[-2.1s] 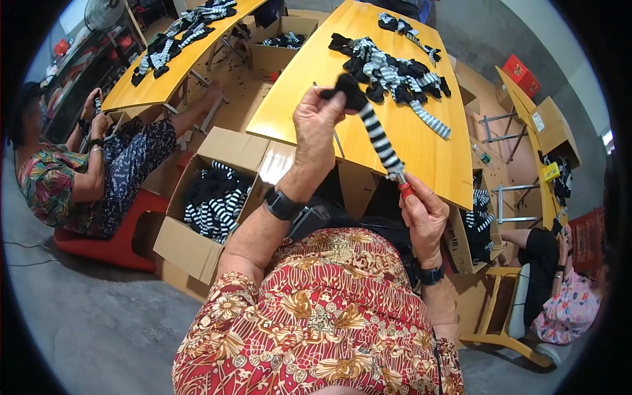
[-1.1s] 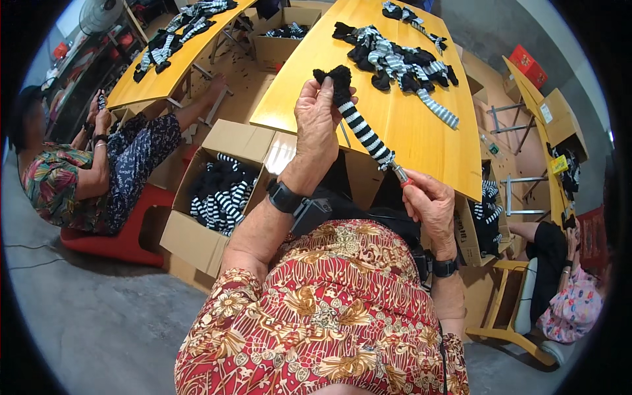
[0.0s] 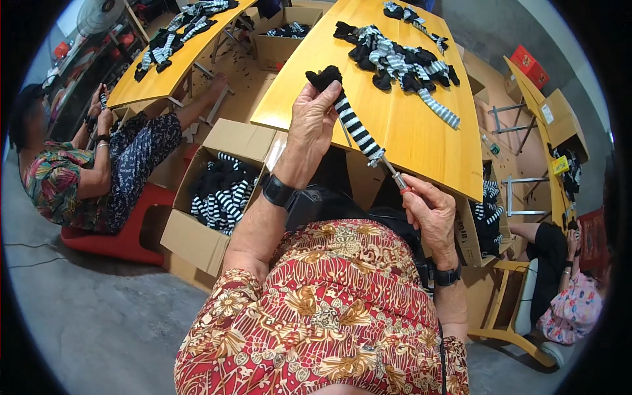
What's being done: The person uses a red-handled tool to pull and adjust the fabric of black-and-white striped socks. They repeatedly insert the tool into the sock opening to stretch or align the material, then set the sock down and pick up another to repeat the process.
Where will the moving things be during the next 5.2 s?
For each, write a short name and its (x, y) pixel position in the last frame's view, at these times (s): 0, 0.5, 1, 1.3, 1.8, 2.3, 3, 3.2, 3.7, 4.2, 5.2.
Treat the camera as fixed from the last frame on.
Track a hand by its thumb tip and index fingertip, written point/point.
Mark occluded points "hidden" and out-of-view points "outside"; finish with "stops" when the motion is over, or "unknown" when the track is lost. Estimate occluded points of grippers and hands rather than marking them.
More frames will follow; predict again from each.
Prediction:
black-and-white striped sock: (347, 115) (348, 118) (373, 101) (366, 101) (367, 104) (401, 116) (381, 117) (387, 109) (381, 123) (380, 115) (371, 124)
red-handled screwdriver: (400, 182) (398, 181) (412, 175) (408, 175) (407, 174) (421, 177) (418, 179) (417, 175) (418, 185) (413, 177) (414, 187)
left hand: (335, 84)/(333, 74) (333, 85)/(334, 84) (338, 84)/(341, 85) (339, 84)/(340, 84) (353, 87)/(353, 84) (393, 105)/(393, 97) (349, 77)/(350, 71) (348, 77)/(347, 70) (341, 84)/(348, 79) (349, 89)/(345, 69) (339, 91)/(340, 78)
right hand: (407, 196)/(404, 178) (407, 194)/(403, 177) (418, 187)/(413, 171) (414, 189)/(412, 171) (413, 187)/(410, 170) (424, 182)/(425, 162) (424, 183)/(419, 166) (427, 177)/(420, 158) (420, 192)/(419, 171) (421, 185)/(415, 168) (420, 193)/(414, 176)

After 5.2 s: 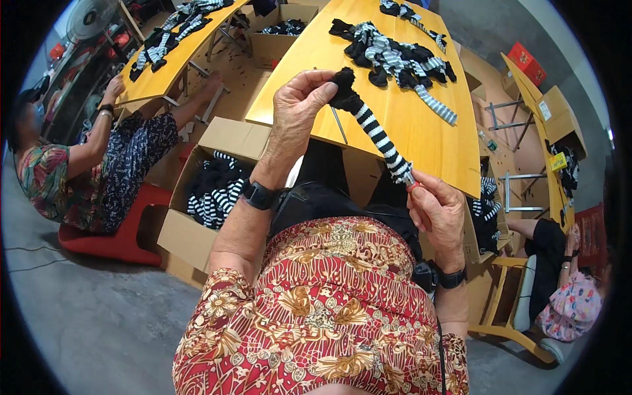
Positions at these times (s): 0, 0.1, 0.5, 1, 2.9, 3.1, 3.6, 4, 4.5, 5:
black-and-white striped sock: (367, 119) (367, 119) (390, 121) (377, 126) (379, 124) (385, 120) (390, 124) (388, 121) (378, 121) (376, 127)
left hand: (334, 86)/(335, 74) (337, 88)/(338, 73) (371, 110)/(376, 99) (345, 92)/(354, 84) (345, 84)/(347, 78) (355, 86)/(356, 81) (365, 99)/(369, 93) (352, 86)/(357, 88) (348, 90)/(351, 97) (334, 79)/(340, 84)

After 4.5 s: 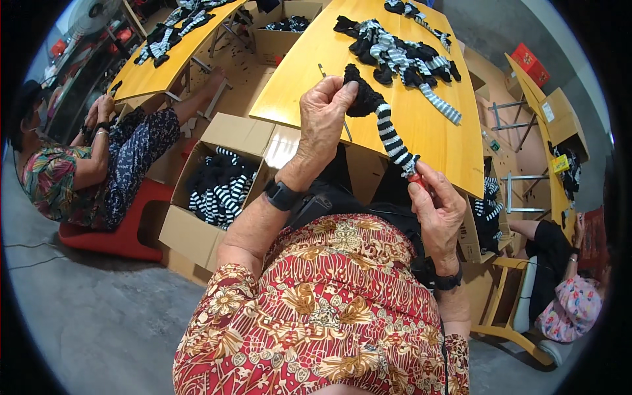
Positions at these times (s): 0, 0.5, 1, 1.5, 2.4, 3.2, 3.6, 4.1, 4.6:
black-and-white striped sock: (384, 118) (382, 125) (383, 130) (382, 128) (356, 119) (390, 171) (373, 148) (372, 154) (274, 131)
red-handled screwdriver: (416, 179) (420, 187) (418, 186) (417, 188) (476, 189) (425, 105) (432, 114) (409, 112) (436, 116)
left hand: (354, 87)/(358, 94) (341, 75)/(347, 81) (356, 101)/(361, 91) (351, 93)/(357, 90) (334, 90)/(332, 74) (400, 146)/(407, 107) (384, 124)/(388, 121) (393, 131)/(394, 128) (268, 127)/(279, 126)
right hand: (414, 189)/(418, 166) (420, 198)/(423, 173) (416, 195)/(417, 173) (417, 194)/(419, 170) (460, 206)/(463, 199) (410, 131)/(419, 116) (418, 136)/(427, 125) (404, 138)/(412, 123) (431, 135)/(435, 128)

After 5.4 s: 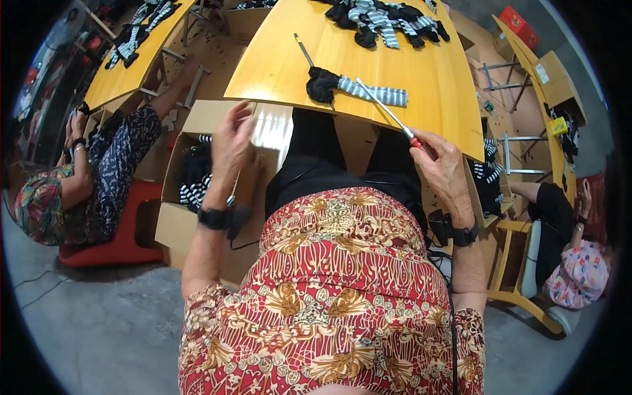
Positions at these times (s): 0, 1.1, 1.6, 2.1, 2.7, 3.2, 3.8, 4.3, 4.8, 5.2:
red-handled screwdriver: (407, 132) (401, 72) stops
grey-and-white striped inside-out sock: (354, 88) (353, 91) (351, 83) (371, 75) (372, 98) (373, 91) (376, 89) (375, 90) (367, 90) (365, 88)
left hand: (251, 118)/(247, 103) (311, 85)/(318, 77) (310, 63)/(315, 51) (334, 32)/(331, 14) (379, 144)/(374, 123) (375, 127)/(371, 117) (371, 126)/(373, 118) (374, 119)/(377, 123) (374, 125)/(372, 123) (382, 122)/(381, 121)
right hand: (419, 148)/(417, 134) (413, 91)/(415, 80) (406, 93)/(410, 81) (381, 105)/(378, 109) (392, 117)/(375, 105) (385, 116)/(384, 98) (385, 119)/(386, 120) (381, 123)/(383, 119) (385, 123)/(387, 119) (387, 116)/(384, 117)

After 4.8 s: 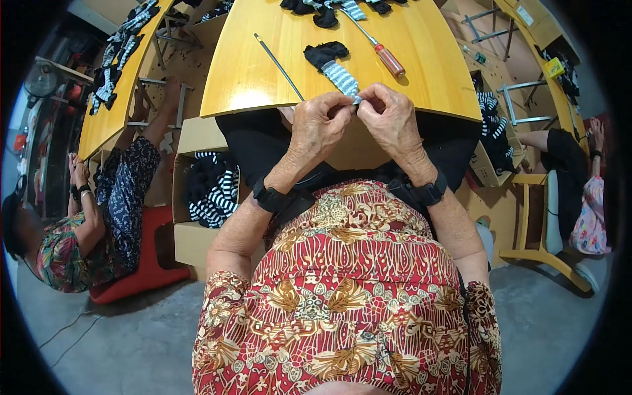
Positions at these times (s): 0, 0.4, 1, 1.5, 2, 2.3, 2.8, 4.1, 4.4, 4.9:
grey-and-white striped inside-out sock: (336, 73) (332, 73) (324, 62) (330, 60) (312, 70) (314, 75) (319, 76) (319, 74) (339, 75) (338, 83)
left hand: (351, 108)/(350, 106) (358, 103)/(358, 101) (349, 93)/(343, 87) (326, 84)/(326, 77) (335, 97)/(337, 93) (327, 91)/(330, 91) (327, 92)/(331, 90) (342, 95)/(342, 96) (340, 96)/(340, 97) (335, 90)/(340, 89)
right hand: (363, 102)/(365, 98) (362, 96)/(360, 97) (357, 88)/(360, 89) (338, 88)/(337, 86) (350, 93)/(352, 90) (350, 100)/(350, 99) (347, 93)/(349, 94) (356, 94)/(355, 91) (359, 97)/(355, 94) (356, 93)/(354, 93)

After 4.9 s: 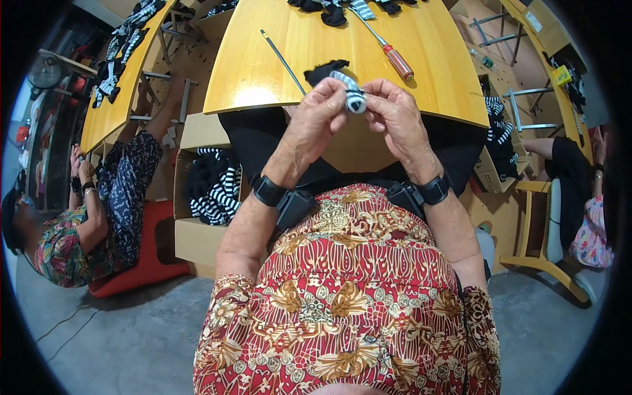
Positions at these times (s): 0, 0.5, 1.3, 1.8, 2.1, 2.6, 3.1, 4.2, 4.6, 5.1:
grey-and-white striped inside-out sock: (346, 83) (350, 85) (350, 96) (349, 98) (351, 95) (345, 91) (347, 95) (352, 94) (348, 94) (346, 87)
left hand: (343, 90)/(348, 89) (343, 96)/(344, 100) (341, 89)/(339, 78) (351, 103)/(347, 89) (349, 99)/(349, 93) (347, 95)/(348, 95) (346, 98)/(346, 96) (342, 90)/(345, 88) (341, 96)/(341, 87) (336, 86)/(334, 88)

